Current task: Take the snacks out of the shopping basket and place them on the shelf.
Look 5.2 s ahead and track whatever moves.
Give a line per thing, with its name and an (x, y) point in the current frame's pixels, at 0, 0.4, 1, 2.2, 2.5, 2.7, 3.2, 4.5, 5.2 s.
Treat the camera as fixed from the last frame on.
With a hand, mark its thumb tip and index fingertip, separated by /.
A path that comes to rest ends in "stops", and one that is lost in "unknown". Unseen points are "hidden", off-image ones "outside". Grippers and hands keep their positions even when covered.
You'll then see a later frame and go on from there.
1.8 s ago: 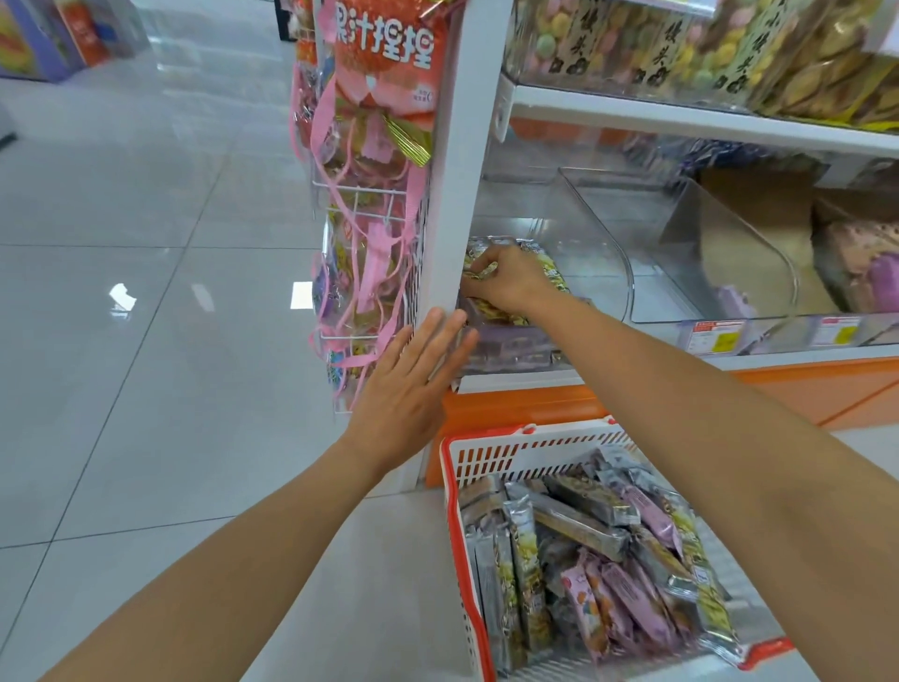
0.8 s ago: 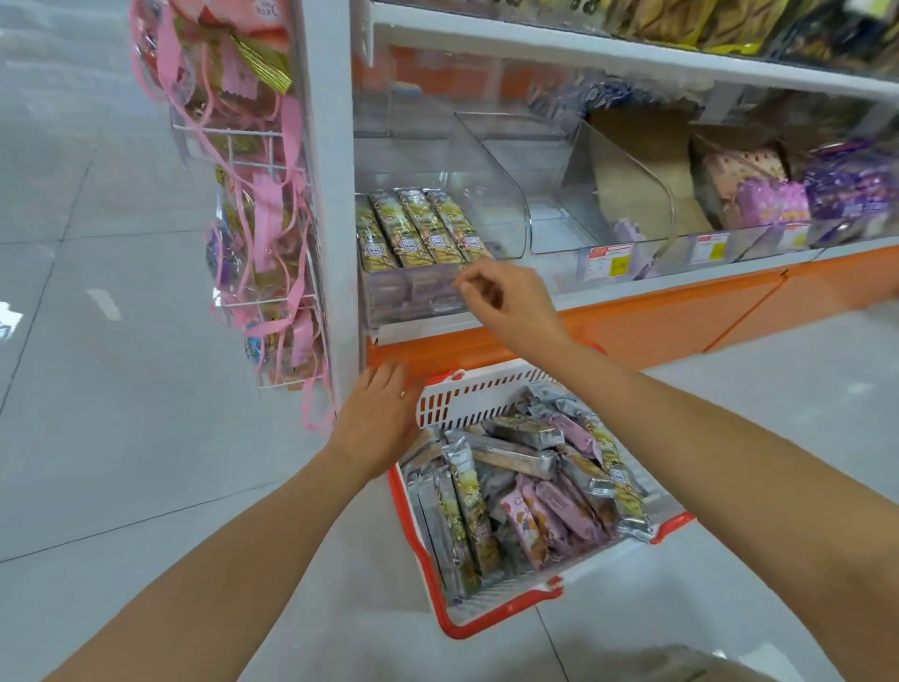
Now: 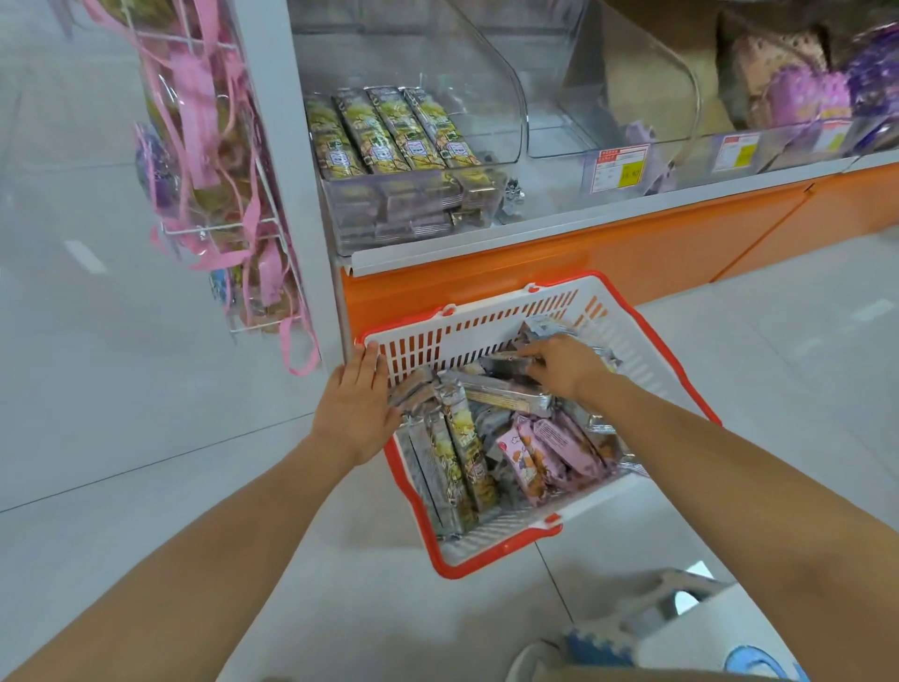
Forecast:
yellow-green silver snack bar: (517, 364) (525, 309) (569, 189) (453, 54) (441, 73) (434, 95) (432, 103) stops
yellow-green silver snack bar: (499, 392) (499, 392) (499, 392) (499, 392) (499, 392) (499, 392) (499, 392) (499, 394) (500, 369)
left hand: (403, 399)/(385, 347) (445, 351)/(450, 381) (536, 184)/(538, 227) (375, 210)/(361, 133) (371, 208)/(361, 135) (374, 208)/(361, 132) (403, 214)/(369, 138) (415, 409)/(375, 368) (457, 333)/(465, 363)
right hand: (525, 359)/(517, 350) (572, 307)/(548, 292) (651, 238)/(624, 209) (472, 76)/(471, 77) (446, 92)/(452, 101) (441, 110)/(447, 112) (448, 106)/(437, 101) (483, 395)/(472, 365) (490, 384)/(474, 353)

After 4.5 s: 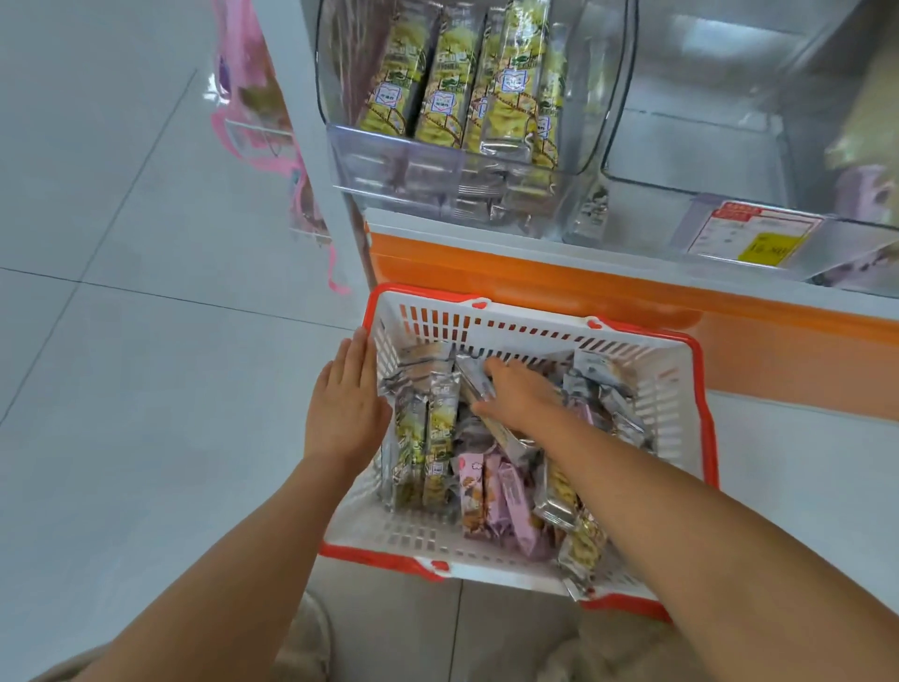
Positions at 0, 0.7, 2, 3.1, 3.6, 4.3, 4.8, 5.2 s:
yellow-green silver snack bar: (517, 77) (517, 77) (517, 77) (518, 27) (525, 23) (539, 45) (540, 37) (549, 52)
yellow-green silver snack bar: (494, 412) (487, 392) (505, 94) (477, 54) (485, 52) (486, 69) (485, 55) (500, 68)
left hand: (384, 385)/(366, 328) (453, 336)/(453, 369) (375, 228)/(376, 152) (364, 197)/(384, 126) (368, 197)/(384, 124) (379, 183)/(395, 124) (454, 183)/(481, 126) (489, 162)/(505, 131)
right hand: (473, 404)/(485, 368) (467, 403)/(475, 362) (493, 91)/(510, 31) (428, 86)/(480, 7) (440, 82)/(494, 7) (490, 48)/outside (504, 94)/(531, 80) (530, 87)/(539, 79)

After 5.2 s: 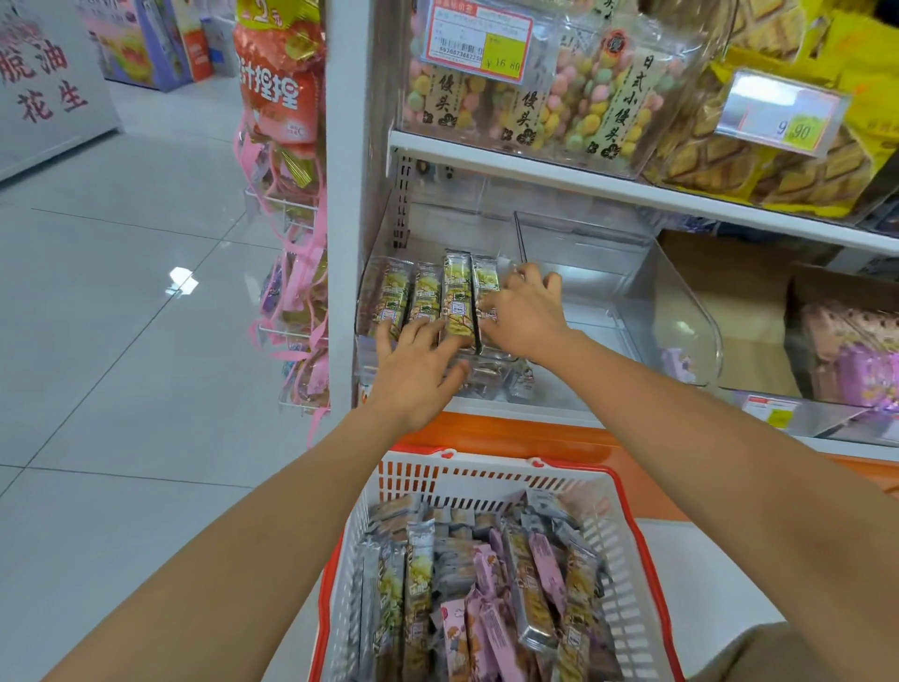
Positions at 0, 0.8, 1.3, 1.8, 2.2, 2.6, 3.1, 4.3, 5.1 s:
yellow-green silver snack bar: (419, 596) (419, 596) (419, 596) (417, 607) (413, 538) (407, 495) (440, 476) (428, 299) (426, 286)
left hand: (466, 358)/(466, 336) (417, 422)/(424, 394) (383, 519)/(366, 467) (364, 530)/(348, 481) (404, 510)/(398, 495) (409, 478)/(400, 494) (386, 423)/(403, 457) (366, 393)/(386, 333) (368, 423)/(381, 368)
right hand: (479, 314)/(481, 308) (470, 371)/(459, 364) (439, 512)/(438, 495) (414, 551)/(420, 532) (424, 475)/(425, 468) (421, 496)/(432, 453) (463, 513)/(461, 466) (411, 285)/(431, 280) (406, 325)/(401, 320)

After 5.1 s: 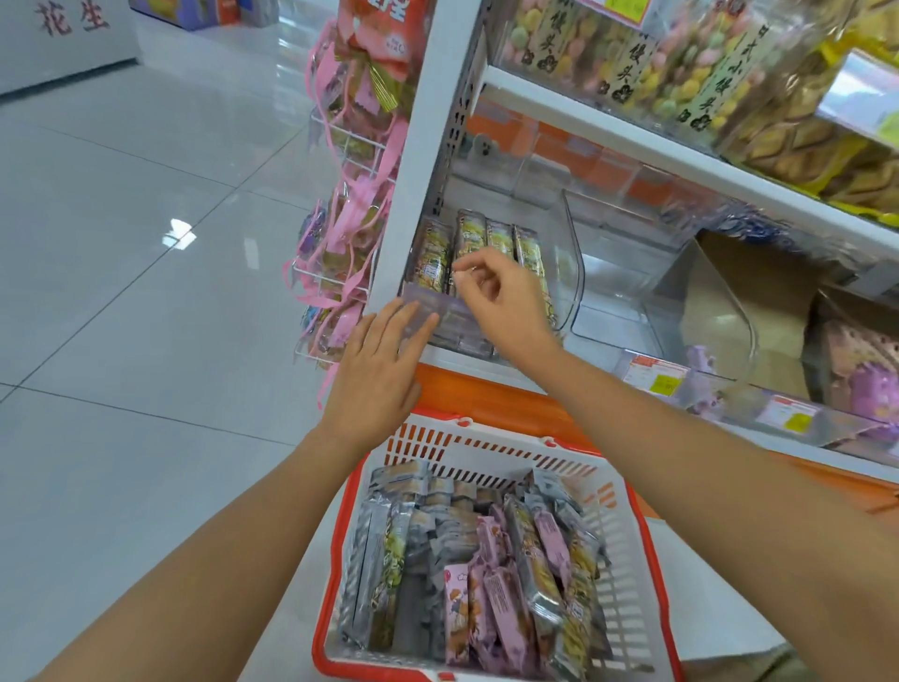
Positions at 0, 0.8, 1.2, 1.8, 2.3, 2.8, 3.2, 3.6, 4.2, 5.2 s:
yellow-green silver snack bar: (392, 565) (392, 565) (396, 556) (427, 450) (477, 415) (484, 278) (440, 253) (436, 254) (437, 244) (441, 248)
left hand: (406, 372)/(424, 320) (368, 489)/(363, 442) (372, 489)/(364, 444) (425, 437)/(421, 437) (420, 371)/(424, 386) (411, 352)/(420, 286) (388, 352)/(414, 290) (384, 351)/(415, 289) (385, 357)/(412, 292) (374, 494)/(374, 438)
right hand: (462, 275)/(456, 270) (380, 506)/(383, 477) (397, 488)/(404, 475) (442, 430)/(456, 390) (478, 452)/(490, 406) (475, 266)/(489, 260) (424, 233)/(447, 232) (424, 244)/(436, 241) (415, 271)/(442, 241) (422, 490)/(421, 473)

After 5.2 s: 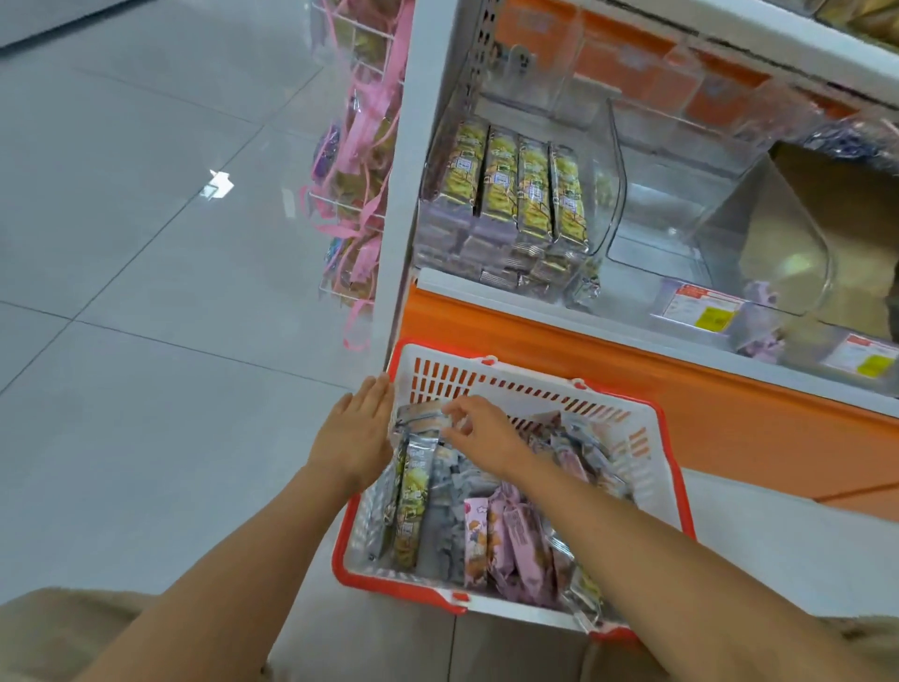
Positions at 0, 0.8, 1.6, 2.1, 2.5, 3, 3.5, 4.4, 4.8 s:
yellow-green silver snack bar: (413, 499) (428, 474) (474, 367) (588, 209) (582, 184) (582, 178) (589, 180) stops
yellow-green silver snack bar: (388, 495) (388, 495) (388, 495) (388, 495) (388, 495) (388, 495) (388, 495) (410, 447) (454, 404)
left hand: (393, 426)/(394, 372) (389, 431)/(388, 388) (493, 358)/(474, 363) (479, 266)/(479, 211) (455, 272)/(474, 199) (440, 280)/(472, 207) (395, 399)/(395, 356) (384, 437)/(389, 392) (434, 402)/(444, 407)
right hand: (442, 425)/(442, 409) (430, 439)/(430, 420) (480, 431)/(494, 355) (590, 233)/(603, 197) (577, 181)/(593, 191) (565, 173)/(585, 170) (430, 351)/(423, 332) (416, 428)/(412, 418) (458, 362)/(456, 331)

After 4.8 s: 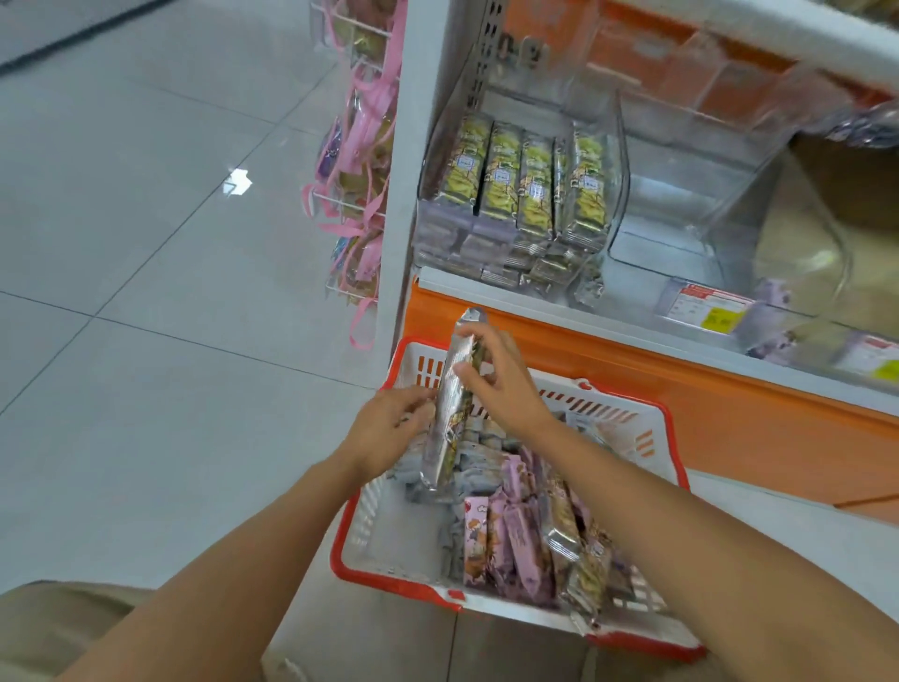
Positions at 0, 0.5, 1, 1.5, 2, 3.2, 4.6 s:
yellow-green silver snack bar: (452, 404) (467, 355) (520, 244) (549, 173) (540, 172) (520, 175) hidden
yellow-green silver snack bar: (556, 513) (556, 513) (556, 513) (556, 513) (556, 513) (548, 497) (563, 169)
left hand: (432, 401)/(442, 406) (461, 380)/(469, 392) (438, 297)/(452, 245) (447, 277)/(475, 203) (443, 282)/(473, 213) (490, 408)/(500, 357) (428, 278)/(442, 198)
right hand: (455, 362)/(454, 331) (476, 415)/(491, 330) (545, 299)/(553, 240) (552, 157)/(570, 160) (522, 169)/(557, 192) (532, 501)/(542, 472) (581, 179)/(577, 155)

